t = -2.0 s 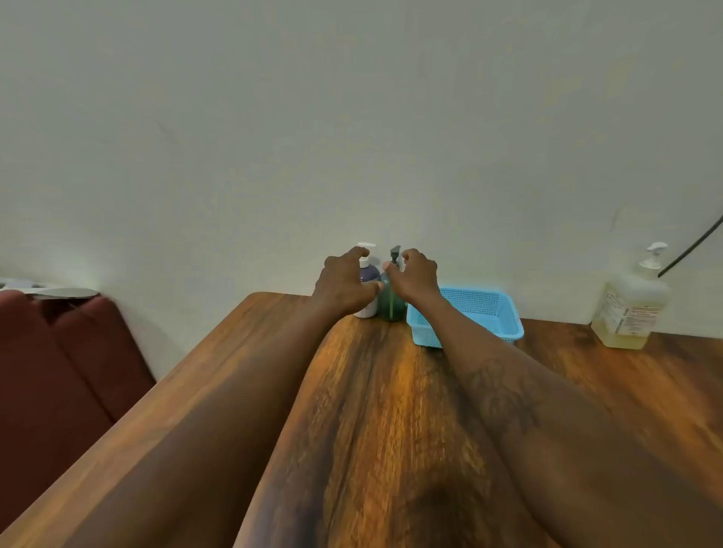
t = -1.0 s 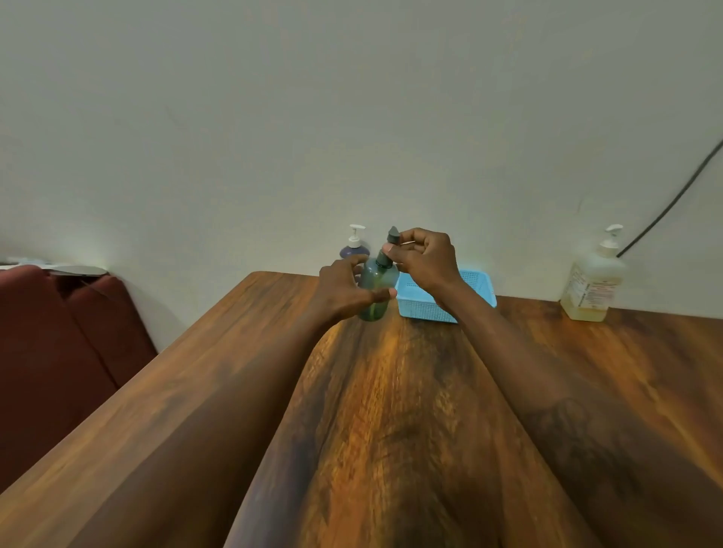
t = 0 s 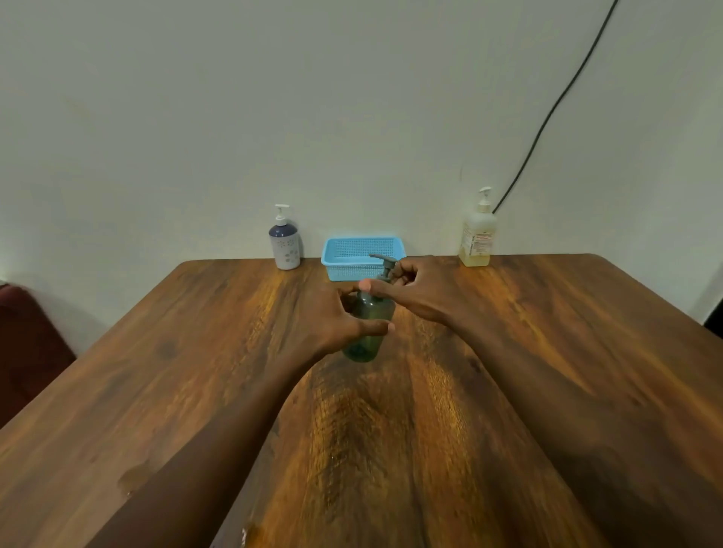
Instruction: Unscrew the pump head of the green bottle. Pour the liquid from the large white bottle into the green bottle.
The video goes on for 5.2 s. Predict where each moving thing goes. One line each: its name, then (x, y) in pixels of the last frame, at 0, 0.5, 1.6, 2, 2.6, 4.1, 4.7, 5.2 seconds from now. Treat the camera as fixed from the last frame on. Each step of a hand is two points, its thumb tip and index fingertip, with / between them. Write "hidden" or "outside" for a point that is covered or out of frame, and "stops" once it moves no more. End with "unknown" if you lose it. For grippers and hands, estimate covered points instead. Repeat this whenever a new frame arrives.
green bottle: (367, 328) (362, 344) (316, 353) (303, 350) (309, 354) (322, 368) stops
dark green pump head with yellow tube: (386, 270) (388, 290) (381, 325) (389, 330) (366, 374) (354, 375) stops
left hand: (389, 321)/(367, 275) (382, 341)/(365, 301) (329, 359)/(330, 323) (318, 364)/(313, 317) (321, 355)/(311, 315) (361, 300)/(345, 253) (473, 246)/(454, 224) (488, 232)/(467, 221)
right hand: (368, 281)/(384, 280) (366, 302)/(376, 286) (375, 337)/(368, 327) (389, 330)/(388, 327) (356, 366)/(362, 348) (375, 309)/(393, 293) (467, 240)/(489, 237) (473, 238)/(497, 237)

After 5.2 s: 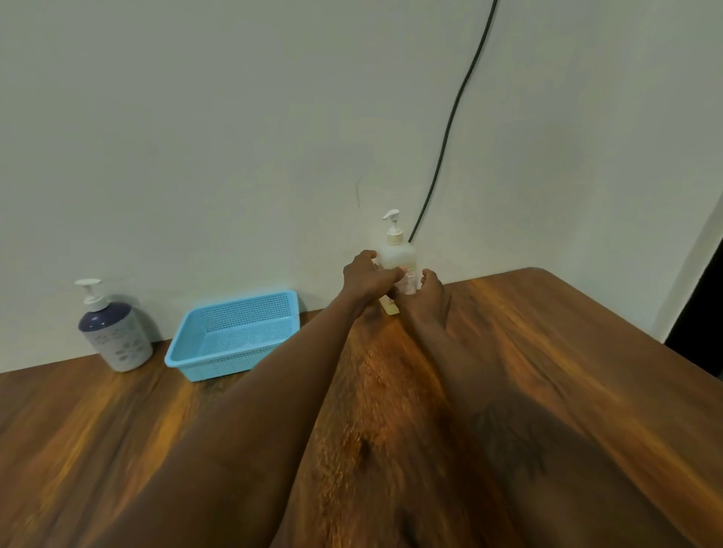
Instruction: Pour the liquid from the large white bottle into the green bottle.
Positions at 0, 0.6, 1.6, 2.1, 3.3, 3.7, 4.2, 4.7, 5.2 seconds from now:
large white bottle: (398, 276) (389, 319) outside outside outside outside outside outside outside
white pump head with tube: (394, 232) (384, 264) (205, 489) (202, 499) (207, 537) outside outside (231, 500) (349, 499)
left hand: (405, 272)/(377, 257) (388, 314)/(367, 277) outside/(255, 469) outside/(255, 524) outside/(247, 509) outside/(243, 524) outside/(245, 532) outside/(258, 491) outside/(263, 482)
right hand: (387, 280)/(419, 272) (368, 328)/(399, 317) outside/(290, 469) (189, 506)/(232, 459) (201, 505)/(254, 465) (173, 525)/(234, 501) (182, 545)/(228, 449) (256, 416)/(277, 347) (336, 402)/(369, 367)

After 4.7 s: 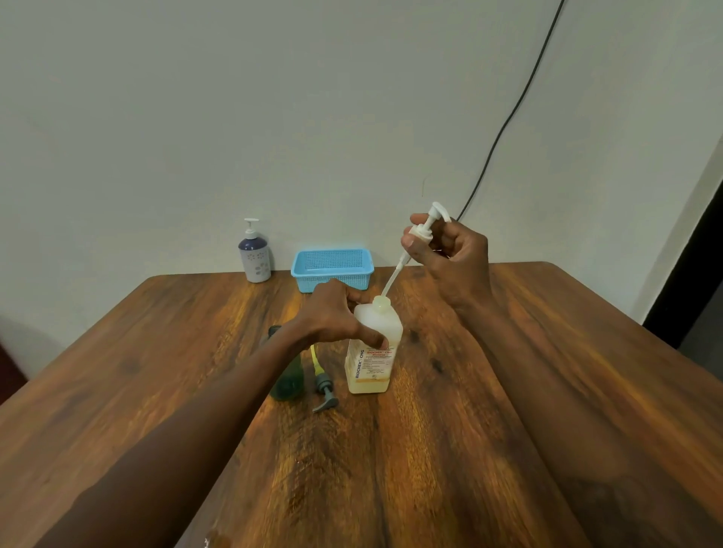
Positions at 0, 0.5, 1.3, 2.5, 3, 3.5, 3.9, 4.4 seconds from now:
green bottle: (287, 374) (287, 374) (287, 374) (280, 368) (286, 347) (290, 336) stops
large white bottle: (373, 347) (377, 343) (387, 344) (384, 345) (363, 336) (352, 300) (353, 297) (356, 295)
white pump head with tube: (421, 233) (453, 229) (432, 359) (418, 386) stops
left hand: (382, 337)/(375, 308) (385, 335)/(377, 306) (394, 341)/(382, 314) (302, 372)/(285, 321) (310, 347)/(295, 307) (319, 337)/(302, 295) stops
right hand: (411, 236)/(418, 218) (438, 236)/(450, 227) (423, 357)/(436, 359) (371, 348)/(394, 305) (339, 342)/(362, 292) (334, 312)/(346, 269) (344, 308)/(344, 267) (347, 308)/(341, 266)

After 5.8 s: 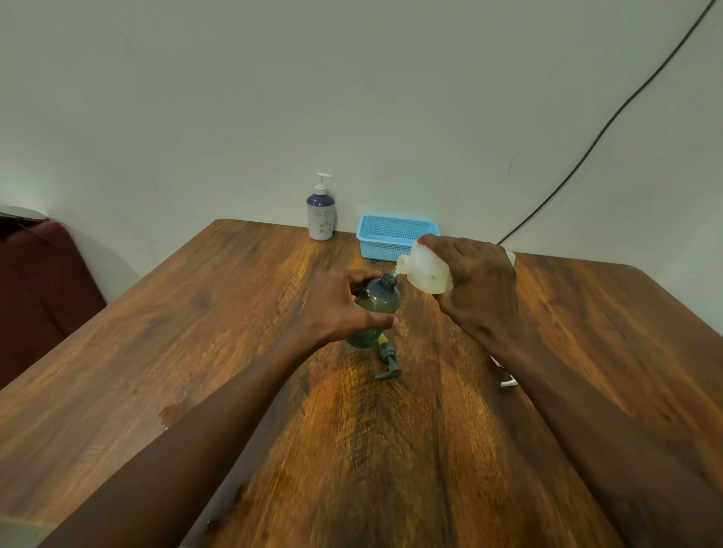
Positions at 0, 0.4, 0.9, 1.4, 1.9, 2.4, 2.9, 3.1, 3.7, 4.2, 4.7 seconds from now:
green bottle: (374, 312) (376, 314) (375, 316) (375, 317) (376, 319) (374, 320) (373, 323) stops
left hand: (395, 319)/(381, 271) (397, 320)/(381, 274) (396, 323)/(380, 275) (399, 326)/(379, 278) (396, 327)/(378, 279) (396, 328)/(378, 279) (396, 330)/(378, 282) stops
right hand: (435, 283)/(434, 237) (438, 282)/(434, 238) (440, 283)/(434, 239) (442, 283)/(434, 239) (444, 282)/(434, 240) (446, 281)/(435, 238) (447, 284)/(435, 239) stops

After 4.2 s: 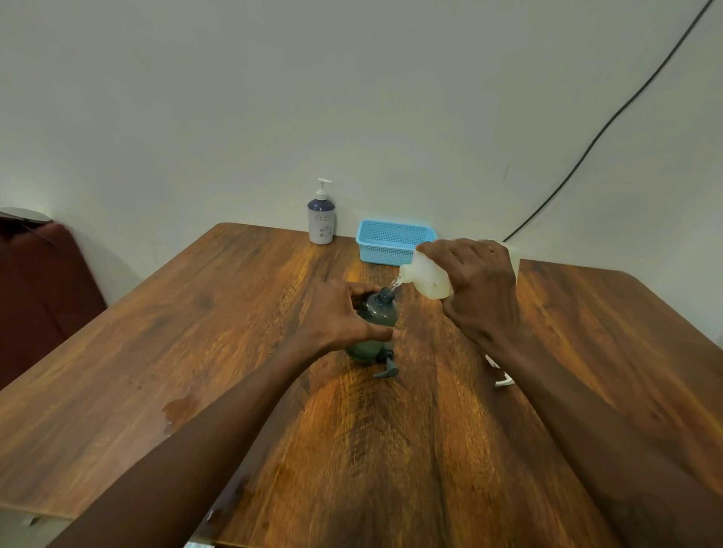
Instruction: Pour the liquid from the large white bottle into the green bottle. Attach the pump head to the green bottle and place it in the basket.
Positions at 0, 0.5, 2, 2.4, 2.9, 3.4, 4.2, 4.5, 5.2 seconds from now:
green bottle: (373, 327) (375, 327) (377, 329) (378, 329) (377, 329) (377, 330) (333, 331) (334, 331) (355, 318)
dark green pump head with yellow tube: (386, 357) (386, 357) (386, 357) (386, 357) (386, 357) (386, 357) (373, 309) (393, 238) (369, 260)
large white bottle: (450, 271) (452, 271) (454, 272) (446, 280) (448, 311) stops
left hand: (394, 330)/(378, 286) (396, 331)/(380, 287) (396, 333)/(385, 290) (398, 334)/(386, 291) (397, 335)/(382, 288) (394, 334)/(380, 290) (352, 334)/(337, 293) (352, 332)/(337, 291) (378, 315)/(361, 269)
right hand: (444, 290)/(432, 243) (445, 290)/(432, 244) (447, 289)/(432, 245) (430, 297)/(430, 249) (428, 310)/(462, 270) (436, 298)/(453, 268) (372, 314)/(365, 307) (393, 239)/(399, 222) (374, 273)/(367, 248)

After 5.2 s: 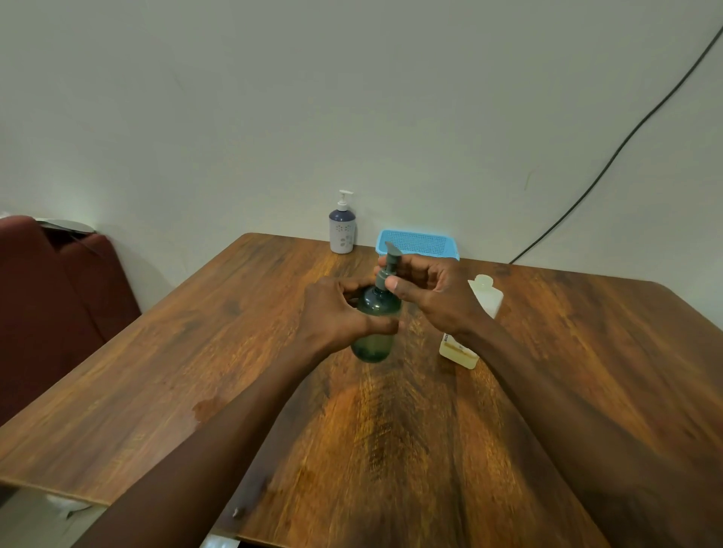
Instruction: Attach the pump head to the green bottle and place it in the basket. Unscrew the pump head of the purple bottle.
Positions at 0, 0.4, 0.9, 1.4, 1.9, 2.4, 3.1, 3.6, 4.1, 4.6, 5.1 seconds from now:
green bottle: (375, 324) (378, 325) (383, 316) (388, 318) (396, 316) (390, 305) (391, 293) (385, 254) (393, 222) (392, 235) hidden
dark green pump head with yellow tube: (389, 269) (400, 270) (406, 265) (411, 262) (413, 259) (412, 255) (403, 243) (396, 211) (395, 189) (395, 213) (394, 208)
left hand: (398, 322)/(381, 277) (404, 320)/(387, 281) (413, 314)/(396, 272) (416, 318)/(400, 277) (422, 311)/(404, 273) (420, 301)/(399, 264) (415, 288)/(402, 261) (405, 246)/(392, 229) (399, 215)/(395, 213) (392, 236)/(387, 239) (369, 223)/(353, 225)
right hand: (394, 281)/(387, 257) (380, 284)/(404, 280) (389, 287)/(411, 252) (389, 274)/(415, 237) (399, 275)/(415, 234) (393, 264)/(424, 245) (387, 255)/(406, 238) (385, 217)/(400, 206) (387, 197)/(396, 190) (387, 220)/(397, 216) (376, 220)/(385, 219)

